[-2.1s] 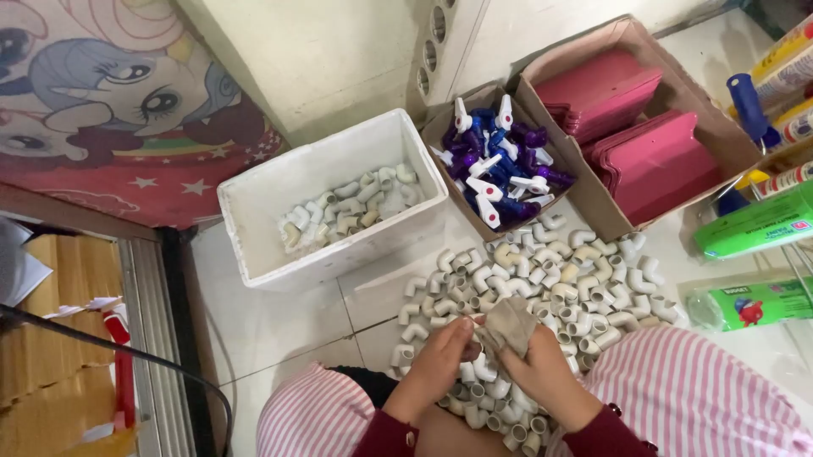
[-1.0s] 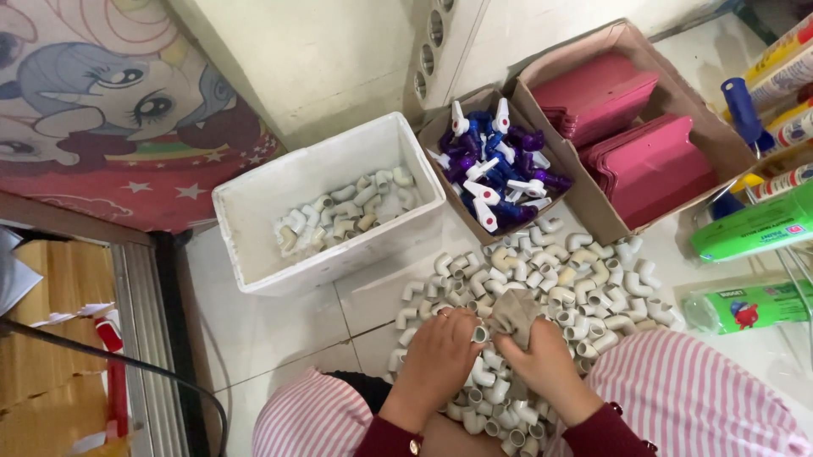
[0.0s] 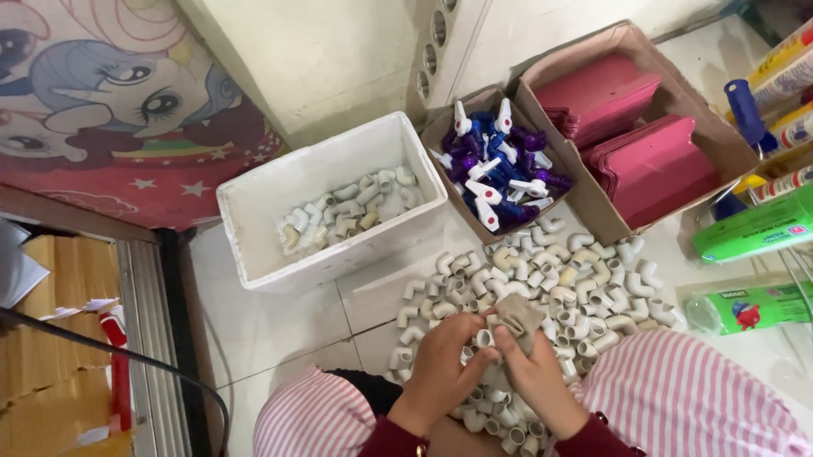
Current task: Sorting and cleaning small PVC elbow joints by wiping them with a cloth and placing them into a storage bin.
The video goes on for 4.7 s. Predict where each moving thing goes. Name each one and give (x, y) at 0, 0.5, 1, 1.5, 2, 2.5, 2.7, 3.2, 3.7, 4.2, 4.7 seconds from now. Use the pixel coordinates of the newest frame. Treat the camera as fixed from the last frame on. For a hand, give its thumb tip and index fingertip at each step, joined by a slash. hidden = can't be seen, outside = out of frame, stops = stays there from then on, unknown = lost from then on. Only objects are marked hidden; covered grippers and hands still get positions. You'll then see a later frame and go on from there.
grey-beige cloth: (518, 317) (526, 324) (522, 328) (538, 335) (534, 347) (532, 343) (518, 322) (508, 324) (513, 319) (535, 321) (520, 326)
white PVC elbow joint: (486, 335) (493, 333) (492, 341) (401, 199) hidden hidden hidden hidden hidden hidden hidden
white PVC elbow joint: hidden hidden hidden hidden hidden (442, 324) (467, 332) (489, 356) (486, 323) (506, 340) (487, 324)
left hand: (496, 348)/(491, 331) (484, 328)/(494, 358) (489, 334)/(491, 369) (394, 217)/(400, 233) (414, 392)/(396, 369) (463, 336)/(453, 300) (486, 343)/(473, 294) (504, 367)/(488, 377) (490, 331)/(485, 355) (506, 346)/(500, 373) (471, 317)/(486, 343)
right hand: (496, 326)/(482, 326) (517, 308)/(510, 334) (507, 314)/(503, 334) (543, 293)/(527, 292) (537, 301)/(520, 296) (537, 301)/(515, 313) (505, 326)/(487, 309) (490, 329)/(498, 348) (492, 327)/(495, 346) (513, 306)/(521, 332) (515, 320)/(502, 341)

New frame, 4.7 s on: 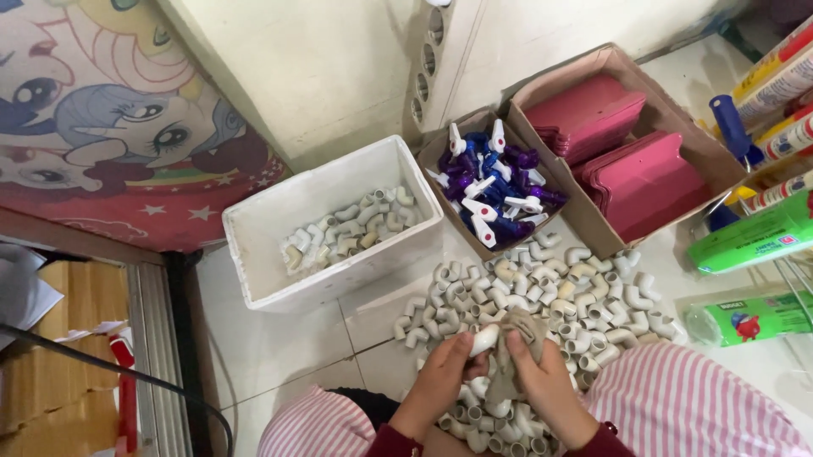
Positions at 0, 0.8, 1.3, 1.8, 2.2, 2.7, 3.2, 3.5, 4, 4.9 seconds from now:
grey-beige cloth: (517, 340) (516, 357) (510, 345) (507, 340) (509, 343) (515, 365) (513, 341) (529, 337) (517, 337) (563, 347)
white PVC elbow joint: (484, 339) (492, 368) (478, 329) (472, 348) (483, 363) (490, 351) (478, 350) (494, 348) (509, 377) hidden
left hand: (468, 332)/(484, 358) (486, 350)/(490, 380) (480, 331)/(493, 344) (470, 327)/(485, 366) (488, 343)/(487, 385) (485, 342)/(489, 374) (484, 363)/(481, 353) (503, 363)/(497, 338) (498, 376)/(516, 373) (516, 419)/(497, 396)
right hand: (511, 334)/(500, 355) (500, 328)/(492, 362) (487, 357)/(484, 363) (481, 356)/(479, 364) (492, 342)/(501, 363) (506, 319)/(501, 330) (483, 345)/(491, 355) (503, 327)/(507, 351) (499, 345)/(497, 355) (580, 297)/(561, 305)

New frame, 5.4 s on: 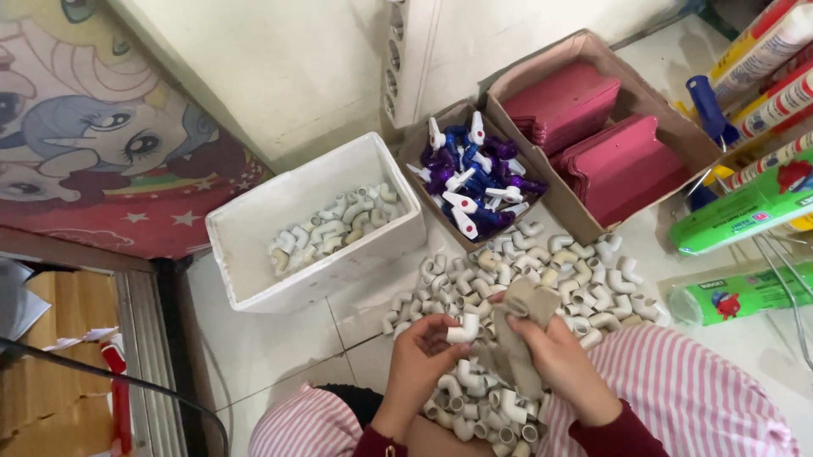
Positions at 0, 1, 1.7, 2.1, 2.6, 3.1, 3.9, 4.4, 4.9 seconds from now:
grey-beige cloth: (523, 324) (511, 332) (512, 329) (491, 338) (480, 340) (482, 339) (475, 339) (483, 345) (486, 328)
white PVC elbow joint: (464, 330) (472, 342) (483, 346) (461, 342) (449, 359) (453, 350) (443, 331) (453, 344) (464, 353)
left hand: (473, 346)/(460, 328) (482, 363)/(461, 346) (482, 361)/(483, 357) (461, 338)/(468, 360) (453, 336)/(454, 363) (455, 333)/(450, 363) (438, 323)/(437, 361) (457, 333)/(457, 362) (474, 359)/(471, 341)
right hand: (513, 317)/(492, 304) (525, 293)/(491, 303) (495, 307)/(487, 326) (466, 337)/(473, 348) (454, 350)/(469, 353) (467, 362)/(461, 354) (467, 358)/(461, 352) (482, 361)/(474, 356) (474, 339)/(473, 339)

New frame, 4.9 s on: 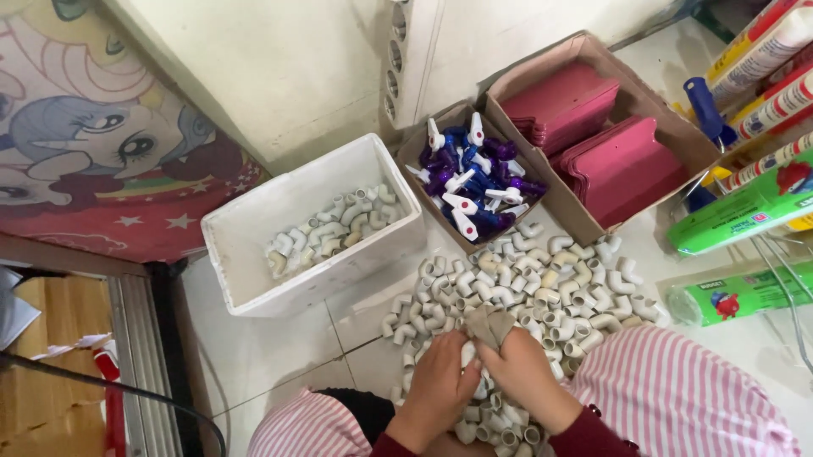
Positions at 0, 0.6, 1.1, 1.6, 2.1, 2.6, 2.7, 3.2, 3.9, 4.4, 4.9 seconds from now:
grey-beige cloth: (489, 328) (489, 329) (512, 332) (536, 347) (533, 367) (546, 346) (558, 340) (499, 327) (502, 339) (491, 337) (509, 328)
white PVC elbow joint: (467, 353) (462, 338) (485, 344) hidden hidden hidden hidden hidden hidden hidden hidden
white PVC elbow joint: hidden hidden hidden hidden hidden (506, 390) (488, 366) (468, 331) (474, 349) (463, 336) (467, 338)
left hand: (478, 359)/(475, 340) (464, 348)/(464, 337) (481, 355)/(482, 342) (397, 282)/(357, 221) outside/(545, 436) (509, 387)/(506, 388) (489, 373)/(491, 372) (465, 337)/(463, 327) (452, 333)/(483, 345) (452, 330)/(472, 323) (455, 339)/(473, 346)
right hand: (477, 338)/(476, 338) (469, 346)/(469, 353) (496, 306)/(482, 319) (561, 278)/(546, 285) (558, 286)/(546, 298) (578, 276)/(570, 289) (598, 273)/(582, 285) (481, 337)/(468, 315) (481, 325)/(475, 346) (460, 354)/(450, 324) (485, 324)/(488, 341)

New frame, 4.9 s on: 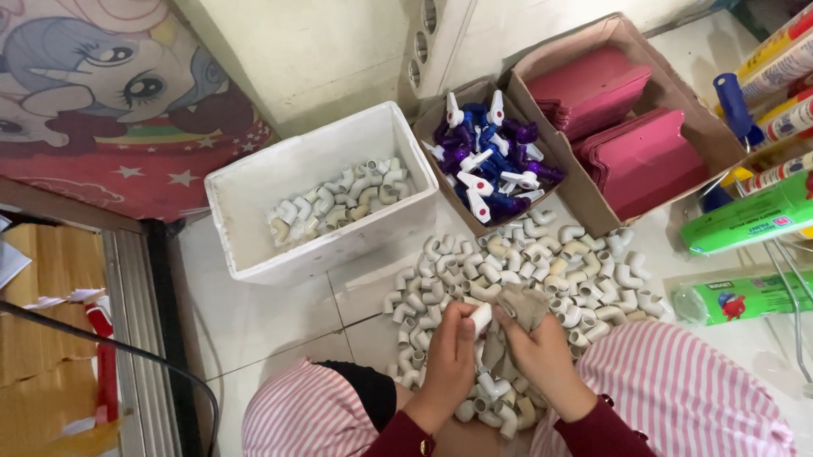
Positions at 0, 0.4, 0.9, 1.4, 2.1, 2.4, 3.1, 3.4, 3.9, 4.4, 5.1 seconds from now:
grey-beige cloth: (521, 312) (500, 321) (506, 319) (490, 325) (496, 325) (490, 337) (547, 304) (558, 304) (566, 308) (504, 329) (507, 319)
white PVC elbow joint: (479, 319) (471, 321) (474, 336) (463, 322) (464, 345) (457, 343) hidden hidden hidden hidden hidden
left hand: (468, 319)/(483, 327) (462, 318)/(464, 347) (468, 304)/(478, 326) (456, 303)/(466, 321) (464, 311)/(484, 331) (471, 317)/(462, 357) (340, 203)/(356, 205) (497, 381)/(494, 373) (484, 384)/(489, 386) (464, 308)/(491, 326) (483, 337)/(479, 327)
right hand: (497, 306)/(498, 323) (474, 322)/(470, 323) (480, 324)/(477, 322) (464, 335)/(468, 344) (468, 335)/(473, 339) (473, 351)/(487, 358) (531, 284)/(525, 286) (539, 286)/(528, 279) (558, 312)/(552, 273) (488, 345)/(468, 318) (491, 314)/(488, 333)

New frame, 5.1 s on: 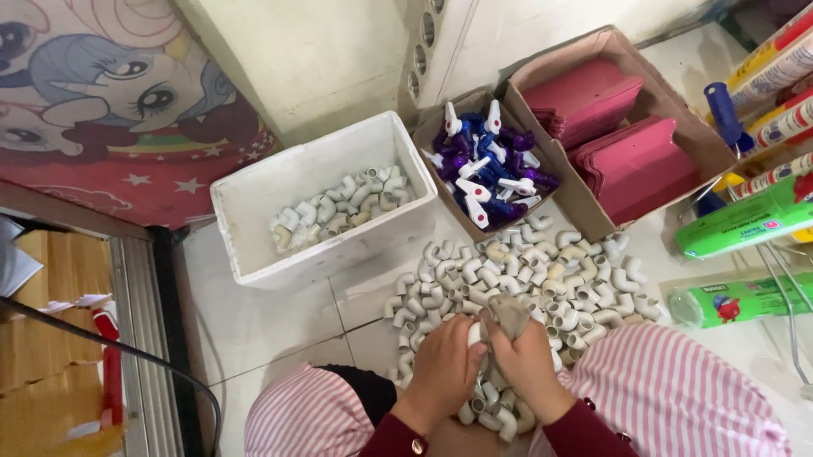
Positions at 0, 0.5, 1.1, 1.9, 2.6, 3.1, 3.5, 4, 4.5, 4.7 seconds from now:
grey-beige cloth: (506, 322) (499, 333) (507, 331) (500, 324) (522, 324) (495, 322) (504, 316) (544, 310) (518, 319) (496, 321)
white PVC elbow joint: hidden hidden hidden hidden hidden hidden hidden hidden (449, 312) (478, 313)
left hand: (482, 339)/(478, 331) (482, 338)/(472, 328) (479, 352)/(482, 339) (480, 327)/(479, 309) (462, 317)/(482, 313) (457, 312)/(487, 316) (489, 350)/(481, 336) (419, 292)/(415, 287) (455, 327)/(438, 333) (472, 337)/(469, 334)
right hand: (490, 317)/(486, 336) (477, 341)/(472, 306) (497, 313)/(484, 318) (480, 319)/(481, 329) (509, 304)/(488, 312) (483, 327)/(477, 318) (493, 311)/(487, 316) (560, 291)/(545, 273) (501, 316)/(484, 297) (477, 325)/(466, 326)

